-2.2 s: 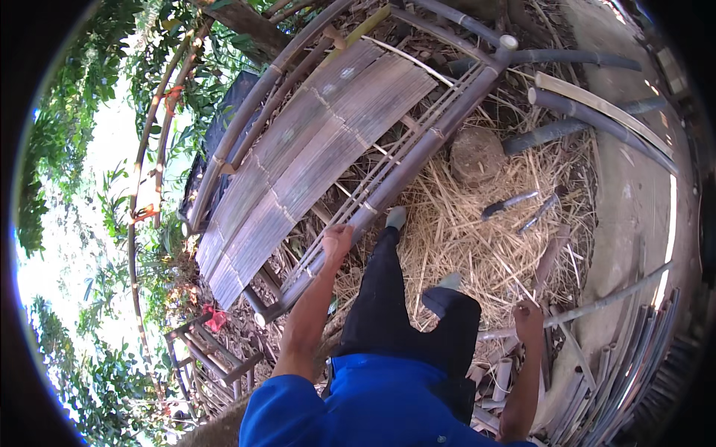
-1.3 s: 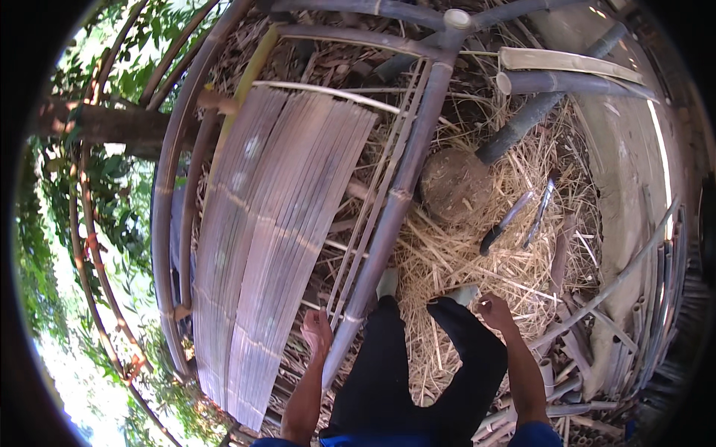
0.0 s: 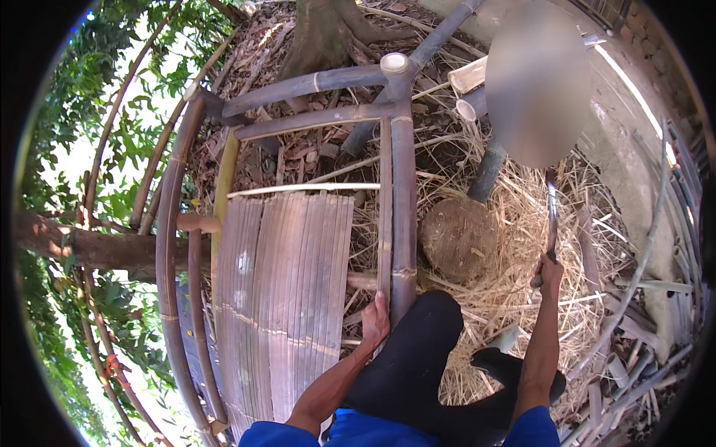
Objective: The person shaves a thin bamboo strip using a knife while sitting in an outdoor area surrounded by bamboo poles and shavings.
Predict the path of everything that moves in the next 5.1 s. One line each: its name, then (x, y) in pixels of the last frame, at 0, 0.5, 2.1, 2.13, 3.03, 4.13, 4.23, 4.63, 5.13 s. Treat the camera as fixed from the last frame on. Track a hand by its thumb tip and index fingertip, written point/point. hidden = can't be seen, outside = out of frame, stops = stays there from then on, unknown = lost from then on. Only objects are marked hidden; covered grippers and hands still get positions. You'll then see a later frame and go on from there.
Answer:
machete knife with black handle: (552, 229) (347, 207) (557, 280) (561, 278) (549, 300) (459, 220) (490, 226) (587, 274) (588, 292)
thin bamboo strip: hidden hidden hidden hidden (312, 328) (291, 336) (319, 347) (290, 352) (324, 339)
thin pale bamboo strip: hidden hidden hidden hidden (328, 341) (349, 326) stops
left hand: (380, 294)/(385, 308) (383, 301)/(386, 309) (331, 321)/(316, 326) (336, 332)/(320, 335) (314, 343)/(312, 327) (291, 352)/(287, 331) (319, 361)/(323, 337) (370, 371)/(375, 354) (196, 330)/(214, 323)
right hand: (541, 253)/(542, 259) (362, 225)/(359, 220) (535, 331)/(535, 328) (535, 330)/(536, 325) (528, 349)/(529, 346) (438, 279)/(443, 282) (462, 283)/(460, 289) (551, 308)/(548, 303) (583, 305)/(579, 306)

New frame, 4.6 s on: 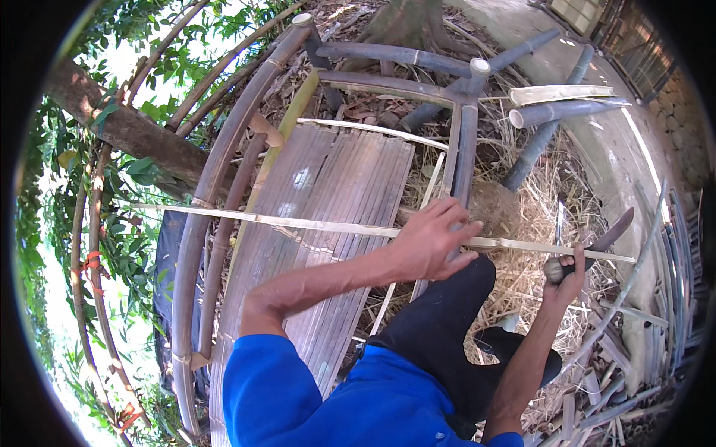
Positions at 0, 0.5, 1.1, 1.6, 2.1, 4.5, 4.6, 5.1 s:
machete knife with black handle: (599, 244) (595, 272) (570, 313) (547, 276) (545, 273) (502, 295) (502, 290) (507, 241)
thin bamboo strip: (386, 232) (411, 234) (526, 186) (527, 207) (593, 252) (463, 229) (493, 228) (545, 267)
left hand: (465, 256)/(475, 235) (276, 194)/(302, 192) (462, 88)/(512, 105) (540, 54)/(586, 150) (657, 268)/(591, 258) unknown
right hand: (580, 247)/(577, 244) (594, 270)/(590, 272) (554, 324)/(550, 325) (524, 316)/(534, 313) (523, 312)/(537, 303) (492, 292)/(501, 292) (494, 290)/(503, 291) (506, 295)/(525, 286)

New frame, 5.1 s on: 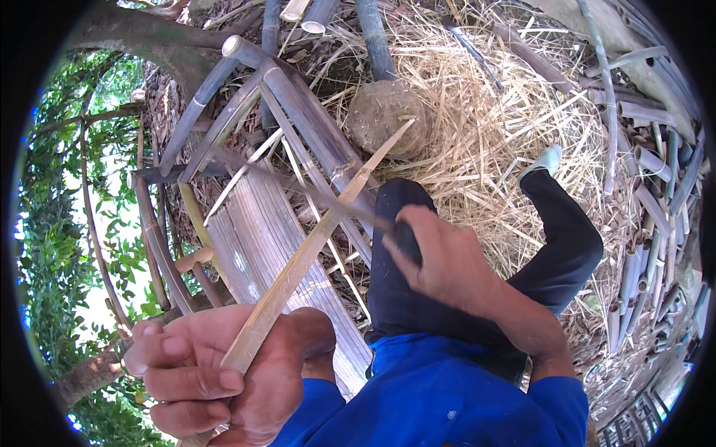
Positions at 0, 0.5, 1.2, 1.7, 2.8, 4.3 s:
machete knife with black handle: (330, 202) (353, 201) (417, 138) (400, 119) (388, 121) (399, 122)
thin bamboo strip: (293, 274) (291, 261) (319, 192) (334, 200) (346, 198) (280, 197)
left hand: outside/(216, 414) outside/(211, 410) (159, 394)/(154, 345) (153, 355)/(162, 311) (157, 324)/(191, 304) (136, 337)/(146, 286)
right hand: (395, 243)/(406, 215) (391, 242)/(400, 219) (432, 165)/(444, 159) (419, 149)/(429, 140) (411, 157)/(422, 148) (425, 157)/(432, 147)

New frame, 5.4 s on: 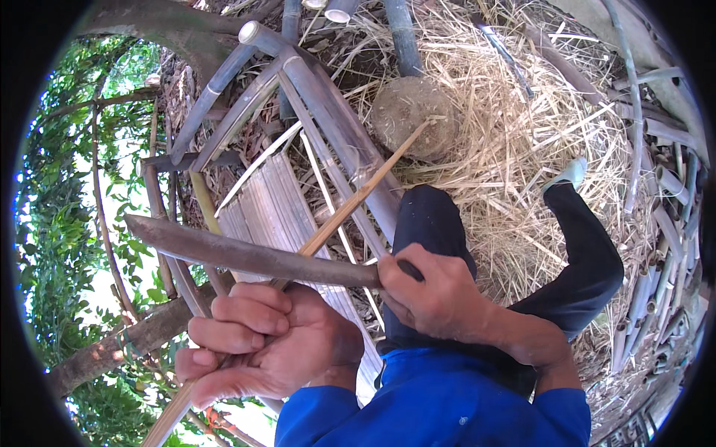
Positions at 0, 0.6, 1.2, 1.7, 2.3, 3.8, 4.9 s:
machete knife with black handle: (274, 263) (306, 221) (377, 161) (386, 157) (412, 143) (267, 271) (325, 192)
thin bamboo strip: (308, 250) (300, 246) (314, 211) (318, 212) (326, 208) (299, 263) (308, 243)
left hand: (195, 407)/(207, 352) (179, 396)/(194, 345) (154, 372)/(174, 339) (151, 346)/(164, 338) (153, 351)/(172, 340) (224, 420)/(222, 370) (201, 406)/(219, 360)
right hand: (399, 262)/(397, 248) (399, 245)/(405, 234) (421, 189)/(428, 183) (421, 180)/(425, 173) (428, 175)/(432, 168) (392, 281)/(400, 272) (410, 222)/(415, 213)

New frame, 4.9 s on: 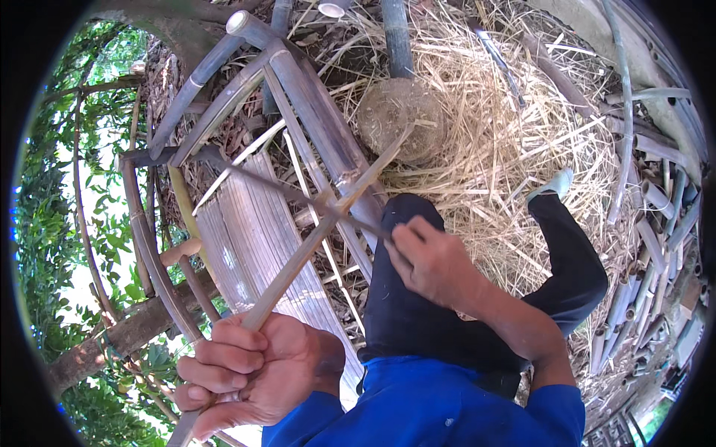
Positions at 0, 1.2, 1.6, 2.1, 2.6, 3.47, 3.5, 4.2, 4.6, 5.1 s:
machete knife with black handle: (308, 202) (389, 139) (426, 136) (428, 160) (480, 171) (447, 176) (445, 177) (331, 235) (363, 174) (486, 161)
thin bamboo strip: (293, 268) (296, 214) (284, 214) (253, 315) (194, 355) (213, 446) outside (331, 398) (342, 359) (345, 288)
left hand: (197, 437)/(211, 394) (144, 388)/(172, 363) (127, 376)/(159, 348) outside unknown
right hand: (396, 236)/(401, 228) (423, 172)/(425, 165) (449, 173)/(454, 164) (450, 208)/(460, 199) (487, 231)/(500, 224) (463, 242)/(476, 232) (460, 245)/(473, 234) (425, 277)/(438, 271) (432, 246)/(441, 233) (473, 179)/(475, 169)

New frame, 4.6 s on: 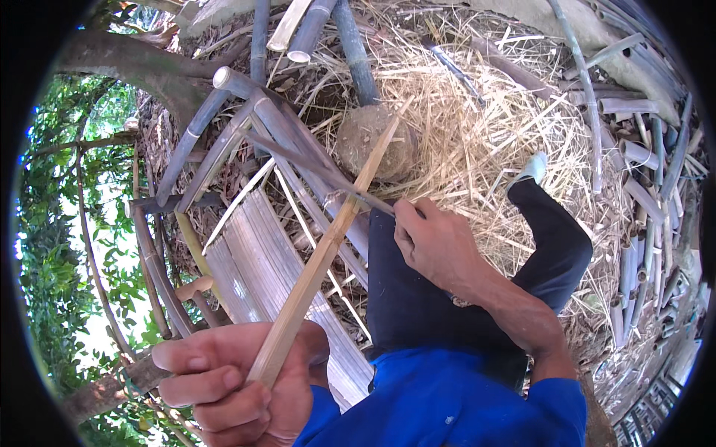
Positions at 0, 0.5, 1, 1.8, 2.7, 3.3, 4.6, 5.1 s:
machete knife with black handle: (330, 179) (447, 156) (338, 196) (389, 162) (382, 165) (435, 174) (438, 155) (431, 178)
thin bamboo strip: (308, 283) (316, 248) (318, 229) (309, 226) (326, 214) (309, 232) (335, 211) (302, 239)
left hand: outside/(268, 418) outside/(240, 410) (224, 389)/(261, 342) (206, 397)/(254, 340) (225, 407)/(274, 340) (232, 388)/(275, 335) (240, 395)/(277, 339) (157, 442)/(186, 421)
right hand: (396, 226)/(402, 214) (439, 174)/(439, 165) (399, 207)/(403, 198) (412, 189)/(418, 181) (408, 182)/(409, 170) (439, 179)/(443, 170) (431, 162)/(433, 156) (438, 192)/(445, 187)

